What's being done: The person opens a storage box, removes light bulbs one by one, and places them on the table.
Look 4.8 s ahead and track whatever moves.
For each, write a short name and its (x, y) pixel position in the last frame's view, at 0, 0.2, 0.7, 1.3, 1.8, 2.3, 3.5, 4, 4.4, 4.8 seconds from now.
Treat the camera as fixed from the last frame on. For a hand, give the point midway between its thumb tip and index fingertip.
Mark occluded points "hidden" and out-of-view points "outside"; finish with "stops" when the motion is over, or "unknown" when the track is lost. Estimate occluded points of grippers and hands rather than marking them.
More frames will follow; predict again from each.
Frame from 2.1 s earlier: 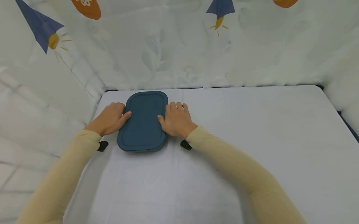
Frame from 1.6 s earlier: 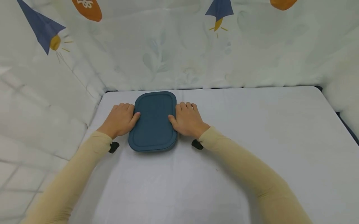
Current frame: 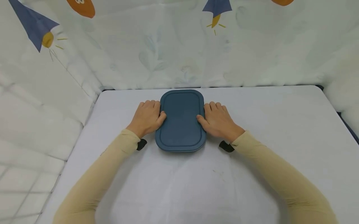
dark blue storage box: (181, 126) (184, 126) (192, 127) (197, 129) (200, 132) (203, 133) stops
dark blue box lid: (181, 119) (184, 120) (192, 122) (197, 124) (200, 128) (203, 129) stops
left hand: (153, 113) (155, 113) (163, 116) (167, 118) (169, 121) (172, 123) (168, 110) (169, 112) (169, 112) (167, 109)
right hand: (198, 115) (201, 114) (210, 118) (216, 122) (220, 126) (222, 128) (226, 113) (223, 117) stops

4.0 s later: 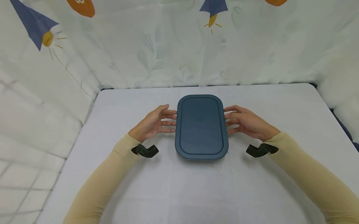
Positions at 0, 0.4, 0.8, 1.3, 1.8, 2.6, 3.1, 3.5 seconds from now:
dark blue box lid: (201, 126) (201, 126) (201, 126) (201, 124) (202, 124) (200, 120) (188, 119) (175, 119)
left hand: (168, 109) (167, 110) (166, 107) (165, 106) (170, 111) (169, 109) (156, 111) (144, 112)
right hand: (220, 114) (220, 113) (221, 114) (220, 115) (221, 114) (219, 110) (207, 107) (194, 106)

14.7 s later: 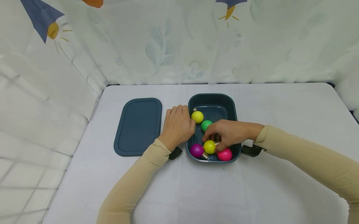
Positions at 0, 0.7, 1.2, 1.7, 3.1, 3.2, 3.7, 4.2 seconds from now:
yellow light bulb: (210, 147) (209, 145) (211, 143) (213, 140) (228, 123) (230, 121) (238, 114) (244, 109)
right hand: (205, 148) (204, 148) (206, 145) (208, 142) (225, 125) (227, 123) (235, 116) (241, 110)

